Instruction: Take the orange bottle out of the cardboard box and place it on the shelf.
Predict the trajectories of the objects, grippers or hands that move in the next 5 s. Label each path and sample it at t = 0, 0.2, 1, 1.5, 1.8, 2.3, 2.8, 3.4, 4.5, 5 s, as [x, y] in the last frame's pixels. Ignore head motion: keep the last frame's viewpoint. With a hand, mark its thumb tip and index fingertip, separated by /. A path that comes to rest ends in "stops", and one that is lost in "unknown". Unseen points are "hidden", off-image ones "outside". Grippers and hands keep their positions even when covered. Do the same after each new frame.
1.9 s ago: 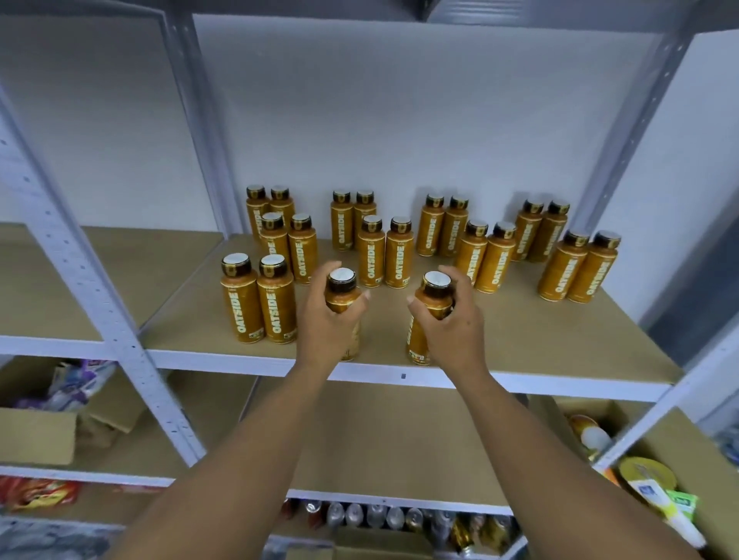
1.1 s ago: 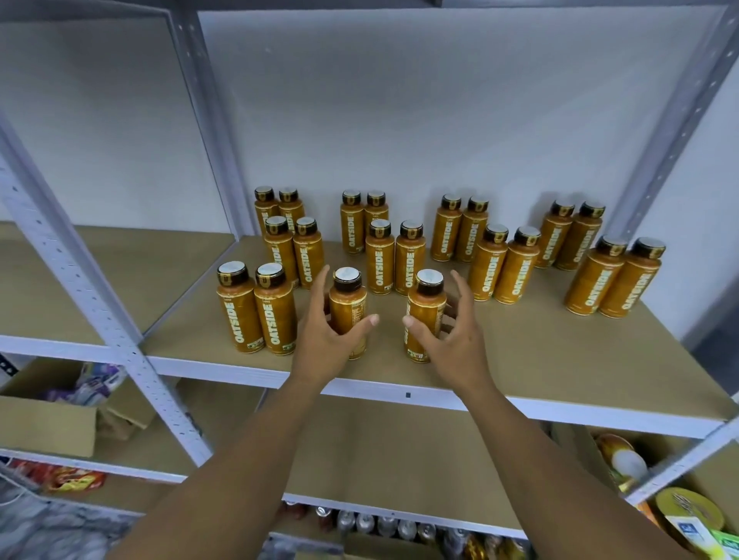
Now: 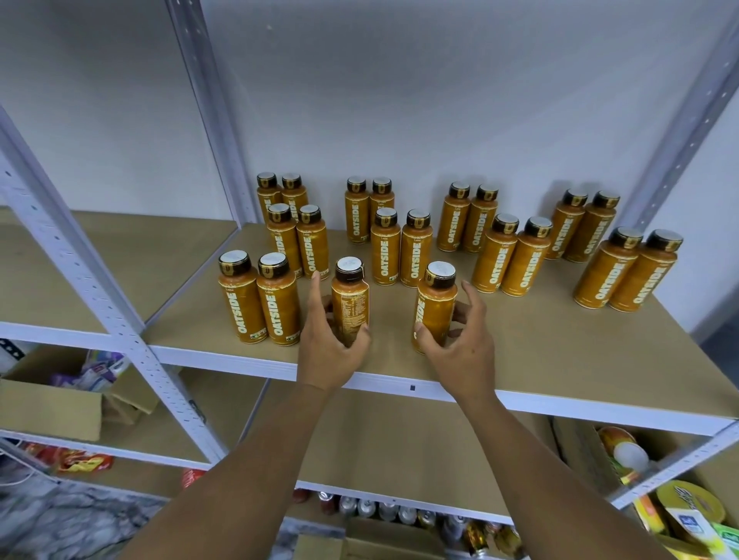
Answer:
orange Oatside bottle: [351, 303] [351, 302] [357, 302] [363, 303] [372, 304] stops
orange Oatside bottle: [435, 306] [435, 306] [433, 306] [426, 307] [419, 308] [416, 309] stops
left hand: [365, 325]/[315, 271] [364, 324]/[318, 272] [369, 322]/[318, 272] [371, 327]/[326, 274] [382, 329]/[334, 272] [388, 312]/[352, 245] [385, 311]/[375, 252] [382, 313]/[370, 254] [382, 316]/[363, 250] [361, 366]/[343, 329]
right hand: [417, 323]/[466, 282] [414, 324]/[466, 282] [417, 324]/[464, 282] [408, 328]/[454, 279] [406, 331]/[443, 280] [409, 313]/[453, 251] [408, 307]/[426, 257] [404, 309]/[425, 260] [401, 310]/[424, 258] [418, 370]/[436, 351]

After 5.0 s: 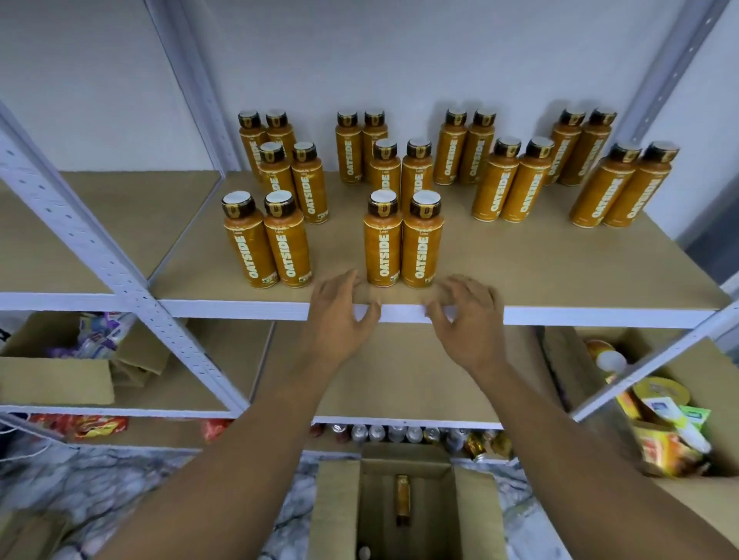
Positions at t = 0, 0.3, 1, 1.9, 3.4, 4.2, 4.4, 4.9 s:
orange Oatside bottle: [365, 553] [365, 553] [365, 553] [372, 546] [382, 458] [510, 387] [558, 380] [516, 304]
orange Oatside bottle: [403, 499] [403, 499] [403, 499] [404, 501] [525, 491] outside outside [710, 320]
left hand: [376, 300]/[353, 268] [398, 365]/[377, 324] [388, 559]/[379, 545] [378, 548]/[376, 528] [389, 413]/[382, 412] [579, 349]/[539, 314] [641, 352]/[584, 304] [573, 280]/[540, 240]
right hand: [432, 298]/[446, 280] [425, 368]/[431, 341] [437, 533]/[439, 513] [392, 508]/[409, 492] [490, 435]/[524, 393] [662, 352]/[735, 309] [706, 348]/outside [629, 290]/[689, 243]

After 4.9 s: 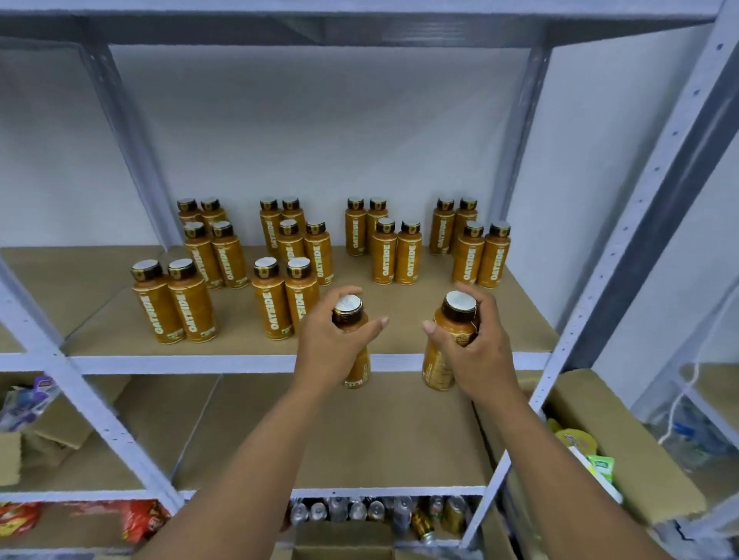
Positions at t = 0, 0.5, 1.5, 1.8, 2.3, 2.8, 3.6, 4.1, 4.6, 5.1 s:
orange Oatside bottle: [352, 341] [366, 308] [375, 291] [374, 292] [377, 291] [377, 291] [378, 289] stops
orange Oatside bottle: [448, 339] [437, 306] [435, 294] [435, 294] [435, 296] [434, 294] stops
left hand: [387, 318]/[361, 289] [396, 290]/[381, 268] [391, 310]/[355, 268] [386, 315]/[354, 271] [388, 311]/[353, 271] [386, 313]/[352, 273] [388, 312]/[352, 268] [387, 314]/[352, 269] [386, 314]/[351, 269] [391, 319]/[356, 270]
right hand: [425, 325]/[454, 288] [423, 291]/[451, 264] [417, 310]/[457, 275] [422, 312]/[460, 278] [428, 316]/[459, 281] [422, 312]/[457, 281] [416, 315]/[459, 283] [416, 313]/[460, 282] [421, 317]/[460, 284] [422, 319]/[453, 282]

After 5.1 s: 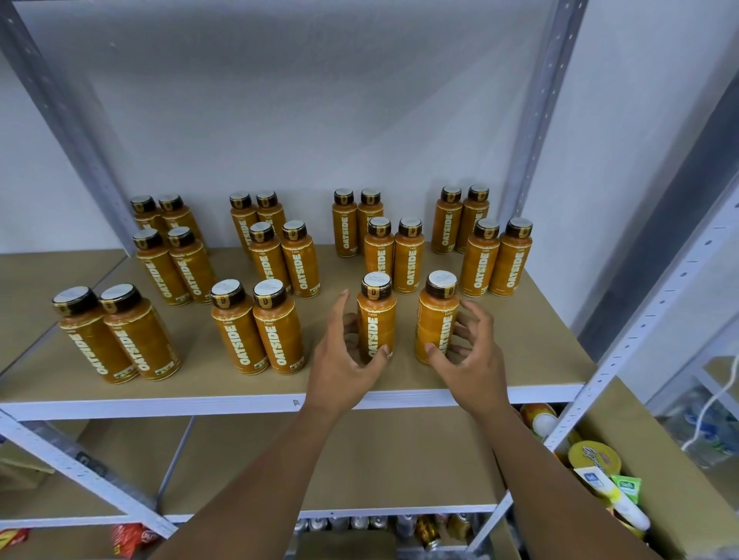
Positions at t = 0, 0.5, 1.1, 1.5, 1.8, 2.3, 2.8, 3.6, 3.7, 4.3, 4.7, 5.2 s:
orange Oatside bottle: [436, 316] [425, 318] [426, 320] [425, 320] [425, 320] [425, 320] [425, 321] [414, 329] stops
left hand: [387, 349]/[342, 290] [397, 343]/[353, 281] [392, 329]/[376, 265] [392, 329]/[374, 266] [392, 330]/[374, 267] [392, 330]/[374, 267] [392, 329]/[375, 267] [304, 290]/[296, 239] [244, 288]/[239, 234] [89, 337]/[93, 282] [96, 338]/[82, 280] [98, 343]/[86, 280]
right hand: [426, 346]/[464, 300] [419, 340]/[457, 293] [416, 324]/[439, 269] [416, 323]/[439, 269] [417, 323]/[439, 269] [416, 324]/[439, 270] [415, 323]/[440, 269] [327, 269]/[351, 225] [268, 273]/[293, 227] [104, 326]/[103, 275] [116, 333]/[119, 274] [126, 335]/[122, 280]

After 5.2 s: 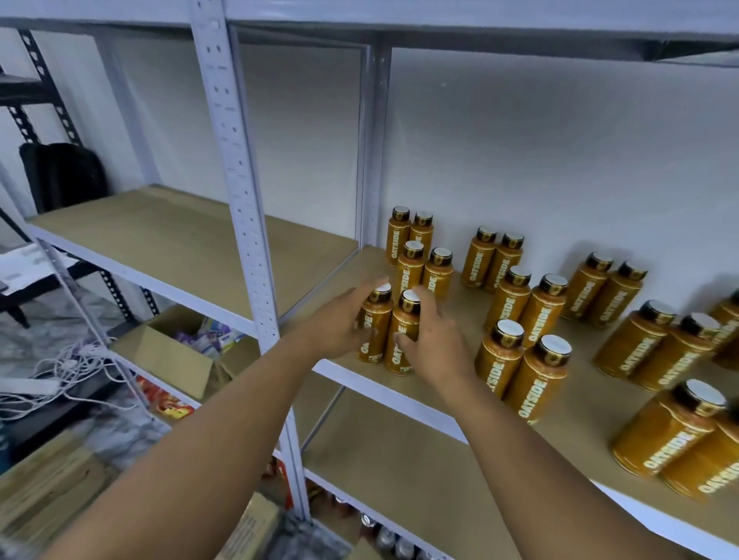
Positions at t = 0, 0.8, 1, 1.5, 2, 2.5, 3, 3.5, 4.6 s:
orange Oatside bottle: [373, 326] [344, 312] [338, 311] stops
orange Oatside bottle: [403, 333] [373, 323] [367, 321] stops
left hand: [376, 330]/[385, 277] [348, 318]/[360, 265] [343, 316]/[353, 263] [340, 315]/[350, 262] [341, 315]/[349, 263] [342, 316]/[349, 264] [343, 316]/[350, 263] [342, 316]/[350, 263] [347, 250]/[363, 208]
right hand: [398, 332]/[413, 287] [363, 322]/[384, 276] [355, 320]/[375, 274] [354, 317]/[374, 272] [357, 319]/[375, 272] [357, 318]/[375, 270] [356, 317]/[374, 270] [355, 318]/[375, 270] [401, 256]/[411, 230]

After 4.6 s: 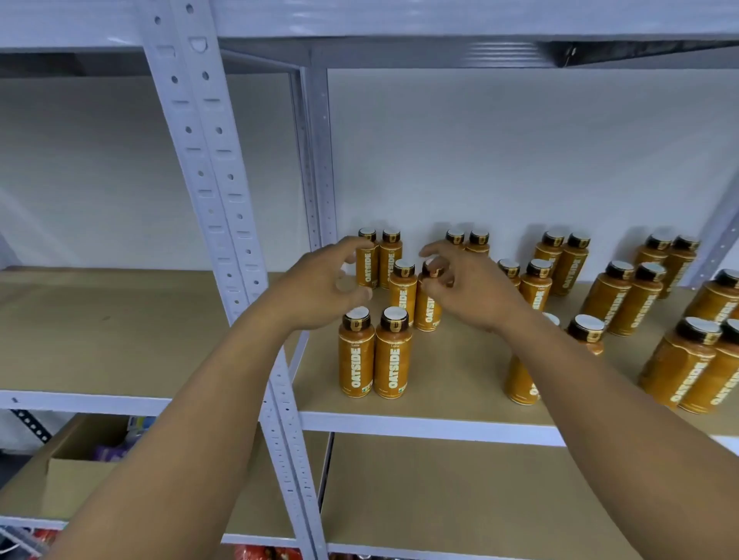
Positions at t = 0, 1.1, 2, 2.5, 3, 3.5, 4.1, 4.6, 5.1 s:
orange Oatside bottle: [525, 375] [525, 375] [525, 375] [525, 375] [525, 375] [525, 375] [564, 365] [558, 365] [547, 367]
orange Oatside bottle: [583, 341] [583, 341] [583, 341] [583, 341] [583, 341] [583, 341] [612, 369] [609, 369] [599, 370]
orange Oatside bottle: [402, 289] [403, 293] [369, 293] [367, 293] [369, 293] [385, 292] stops
orange Oatside bottle: [428, 300] [428, 294] [396, 292] [395, 292] [396, 293] [404, 297] stops
left hand: [369, 288]/[370, 238] [404, 288]/[406, 261] [372, 287]/[373, 263] [372, 287]/[371, 260] [371, 290]/[371, 260] [417, 257]/[410, 234] [559, 347]/[554, 317] [549, 358]/[551, 315] [539, 356]/[538, 310]
right hand: [423, 279]/[421, 249] [428, 281]/[424, 260] [392, 283]/[388, 261] [393, 282]/[388, 260] [394, 285]/[393, 250] [470, 262]/[461, 240] [589, 337]/[564, 301] [585, 356]/[567, 318] [574, 354]/[557, 316]

